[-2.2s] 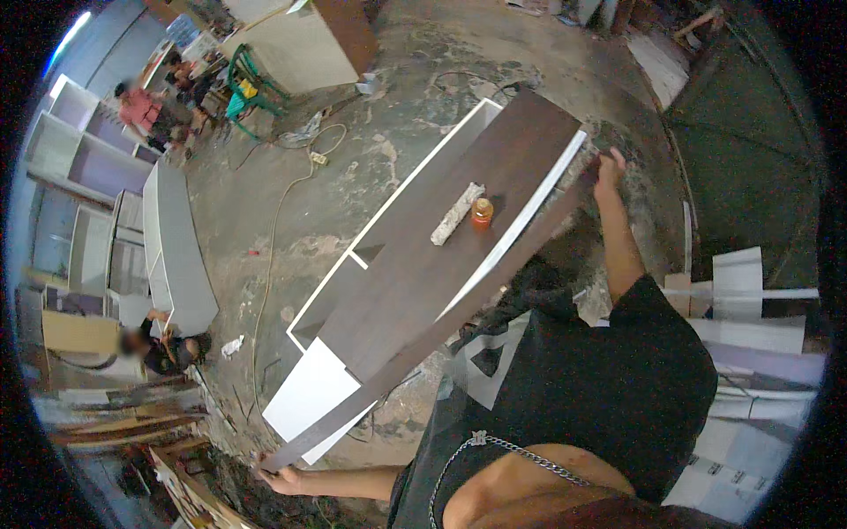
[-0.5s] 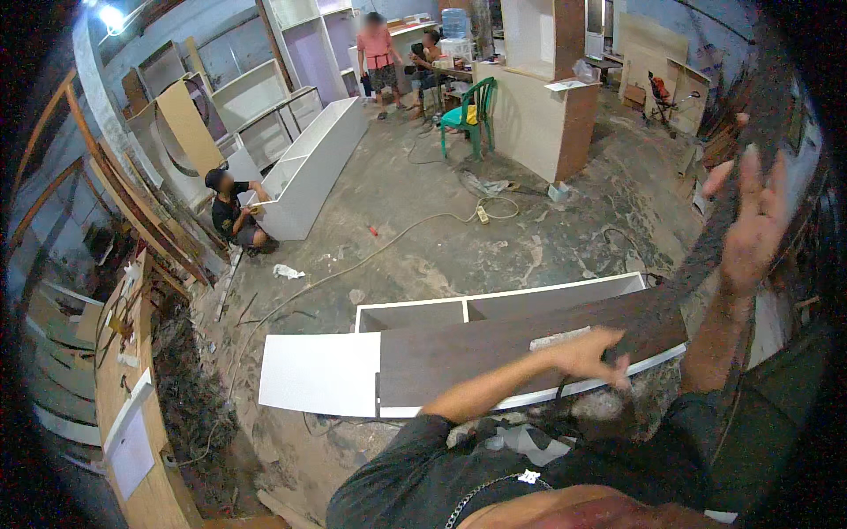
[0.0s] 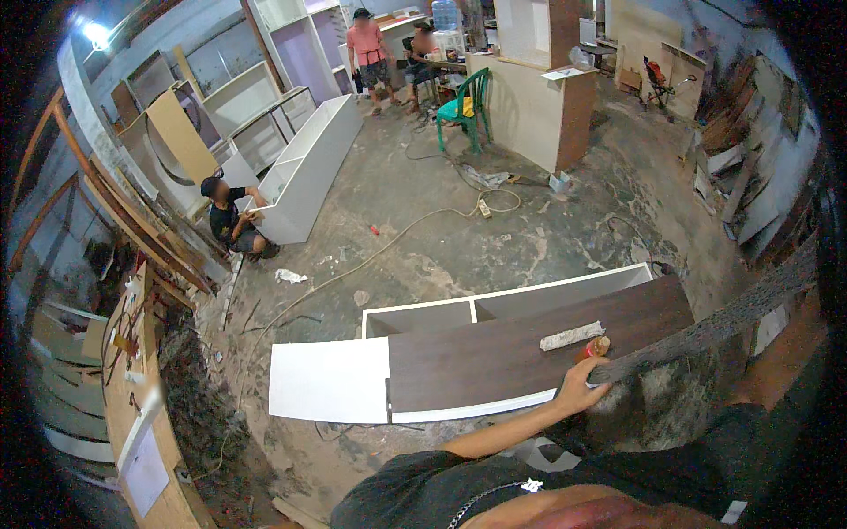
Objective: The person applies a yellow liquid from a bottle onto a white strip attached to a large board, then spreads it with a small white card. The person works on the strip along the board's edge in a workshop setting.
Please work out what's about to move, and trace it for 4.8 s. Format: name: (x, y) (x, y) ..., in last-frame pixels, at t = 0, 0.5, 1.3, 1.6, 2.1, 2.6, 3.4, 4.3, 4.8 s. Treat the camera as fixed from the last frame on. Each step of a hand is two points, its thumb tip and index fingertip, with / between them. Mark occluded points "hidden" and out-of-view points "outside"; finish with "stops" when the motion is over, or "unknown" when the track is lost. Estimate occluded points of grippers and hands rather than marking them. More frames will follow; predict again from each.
long dark laminate edging strip: (715, 327) (671, 378) (586, 393) (581, 396) (560, 412) (541, 433) (512, 433) (541, 418) (542, 410)
left hand: (608, 379)/(607, 359) (577, 425)/(569, 390) (509, 424)/(498, 408) (509, 426)/(507, 411) (524, 421)/(523, 408) (469, 453)/(465, 433) (420, 442)/(417, 428) (410, 448)/(408, 434) (402, 442)/(398, 429)

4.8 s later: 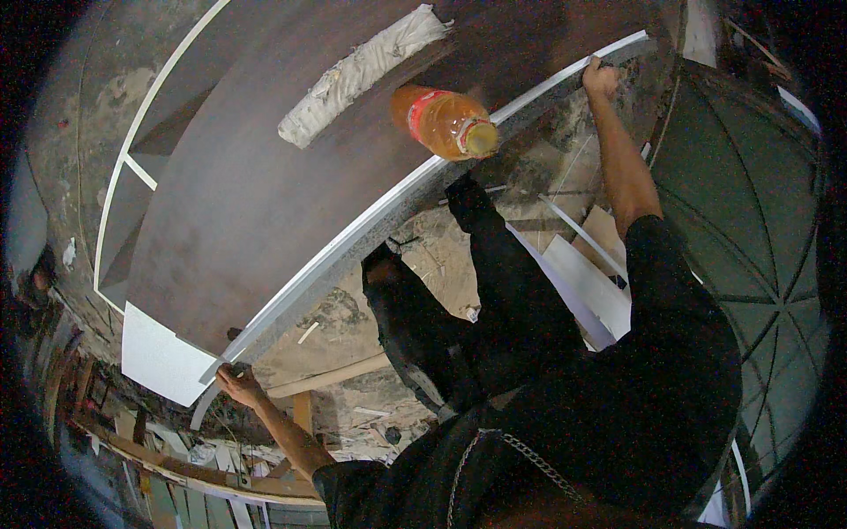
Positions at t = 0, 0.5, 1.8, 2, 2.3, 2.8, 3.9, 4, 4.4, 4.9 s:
long dark laminate edging strip: (373, 235) (368, 228) (567, 79) (590, 70) stops
red-labelled plastic bottle of yellow liquid: (445, 122) (445, 122) (716, 82) (706, 75) (700, 71) (699, 69) (694, 62) (698, 64) (695, 64) (700, 68)
left hand: (247, 366)/(228, 365) (257, 339)/(225, 334) (615, 59)/(627, 44) (620, 54)/(632, 44) (625, 58)/(633, 46) stops
right hand: (592, 52)/(611, 71) (601, 50)/(618, 71) (727, 93)/(718, 79) (712, 81)/(705, 71) (708, 81)/(706, 71) (711, 85)/(707, 66) (714, 91)/(703, 58) (717, 92)/(706, 60) stops

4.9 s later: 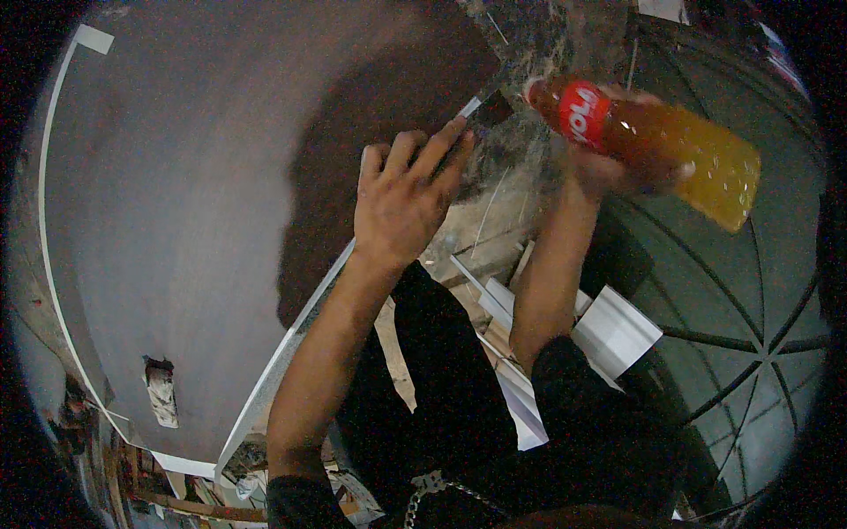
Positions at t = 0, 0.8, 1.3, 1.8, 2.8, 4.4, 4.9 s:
long dark laminate edging strip: (303, 331) (304, 333) (302, 342) (297, 352) (282, 373) (274, 379) (274, 381)
red-labelled plastic bottle of yellow liquid: (648, 144) (578, 206) (573, 197) (600, 167) (579, 177) (581, 193) (578, 181)
left hand: (449, 175)/(468, 139) (429, 192)/(439, 153) (440, 192)/(431, 148) (395, 246)/(382, 208) (360, 289)/(351, 266) (341, 319)/(330, 297) (338, 320)/(330, 305)
right hand: (683, 201)/(666, 113) (590, 219)/(583, 138) (563, 197)/(566, 121) (572, 169)/(586, 107) (559, 173)/(596, 138) (572, 209)/(613, 179) (594, 177)/(634, 166)

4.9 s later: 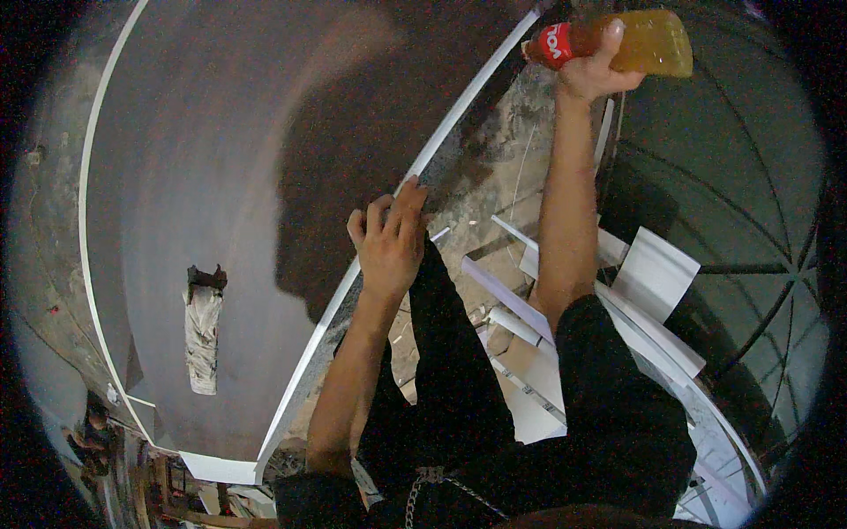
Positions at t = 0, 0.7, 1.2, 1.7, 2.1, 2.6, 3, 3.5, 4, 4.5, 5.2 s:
long dark laminate edging strip: (349, 294) (341, 310) (328, 330) (324, 344) (325, 349) (321, 341) (318, 344) (316, 346) (313, 362) (311, 364) (302, 380)
red-labelled plastic bottle of yellow liquid: (610, 45) (572, 104) (490, 242) (480, 271) (551, 224) (536, 227) (484, 265) (434, 316) (485, 243) (495, 247) (468, 259)
left hand: (422, 215)/(420, 188) (422, 215)/(413, 187) (389, 254)/(379, 228) (395, 249)/(378, 230) (389, 246)/(376, 228) (391, 256)/(379, 237) (388, 257)/(374, 239) (385, 274)/(366, 240) (372, 297)/(362, 276) (369, 295)/(354, 277) (346, 332)/(332, 315)
right hand: (619, 31)/(641, 36) (571, 94)/(589, 75) (477, 184)/(504, 141) (474, 227)/(496, 173) (575, 198)/(610, 174) (548, 200)/(588, 174) (472, 222)/(510, 183) (449, 287)/(475, 206) (471, 209)/(506, 163) (473, 218)/(506, 180) (447, 218)/(491, 186)

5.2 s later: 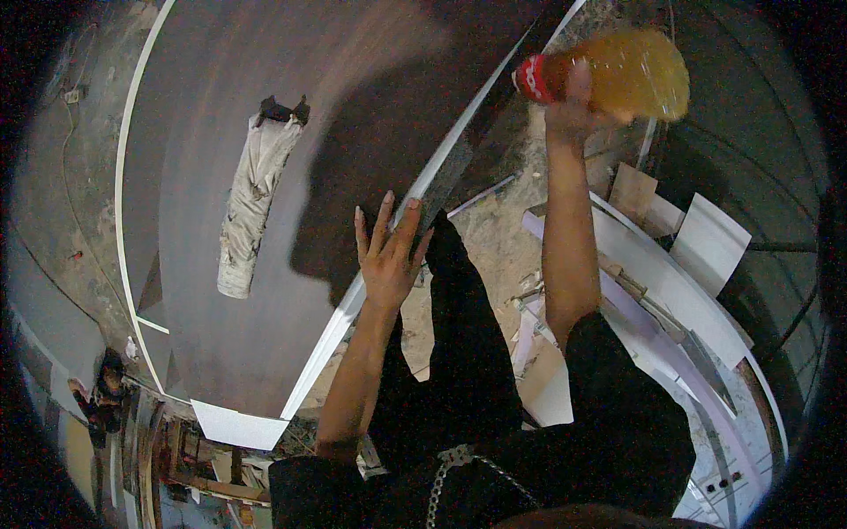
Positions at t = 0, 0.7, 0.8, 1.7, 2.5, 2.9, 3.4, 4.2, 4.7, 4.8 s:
long dark laminate edging strip: (363, 288) (356, 298) (354, 302) (358, 292) (407, 204) (434, 177) (415, 195) (450, 264) (385, 252) (411, 209)
red-labelled plastic bottle of yellow liquid: (605, 77) (561, 133) (504, 202) (539, 129) (463, 1) stops
left hand: (423, 234)/(416, 203) (415, 241)/(417, 205) (412, 242)/(414, 205) (412, 241)/(408, 202) (402, 248)/(395, 208) (401, 250)/(398, 216) (405, 238)/(406, 193) (356, 431)/(339, 428) (296, 408)/(279, 397) (306, 373)/(292, 359)
right hand: (565, 73)/(597, 59) (536, 132)/(532, 103) (508, 181)/(505, 141) (567, 84)/(512, 69) (554, 35)/(516, 35) outside outside outside outside outside

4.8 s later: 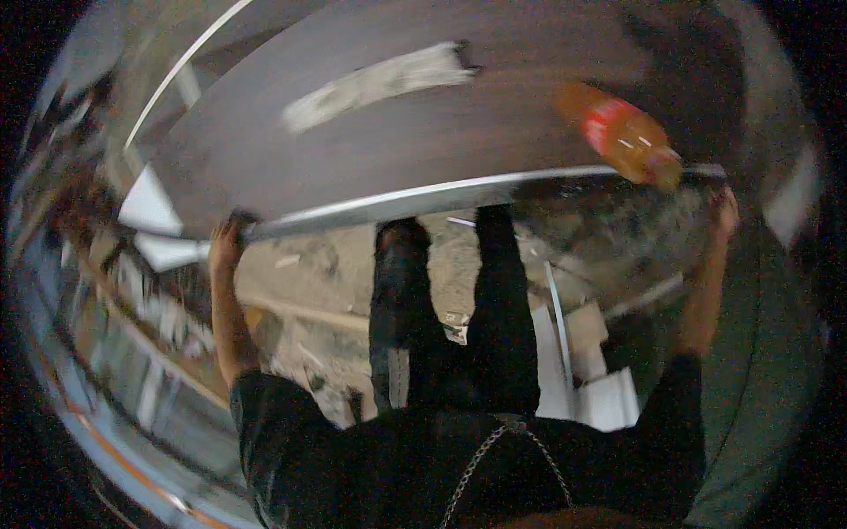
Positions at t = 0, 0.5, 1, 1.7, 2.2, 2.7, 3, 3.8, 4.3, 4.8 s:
long dark laminate edging strip: (443, 200) (466, 203) (448, 200) (389, 215) (392, 212) (393, 208) (385, 218) (383, 220) (382, 220) (371, 221)
red-labelled plastic bottle of yellow liquid: (619, 135) (619, 135) (619, 135) (611, 128) (571, 259) (499, 261) (491, 264) (424, 269) (433, 267) (416, 287)
left hand: (240, 238)/(242, 217) (238, 246)/(222, 217) (232, 252)/(206, 231) (240, 251)/(221, 237) (243, 252)/(229, 239) (250, 253)/(234, 231) (348, 237)/(362, 230) (347, 233)/(366, 230) (346, 232)/(364, 227) (345, 235)/(361, 224)
right hand: (722, 191)/(722, 183) (709, 200)/(709, 197) (701, 186)/(701, 187) (638, 140)/(599, 97) (602, 261)/(611, 239) (510, 260)/(549, 251) (494, 257)/(537, 256) (449, 266)/(493, 259) (460, 261)/(496, 255) (489, 279)/(489, 253)

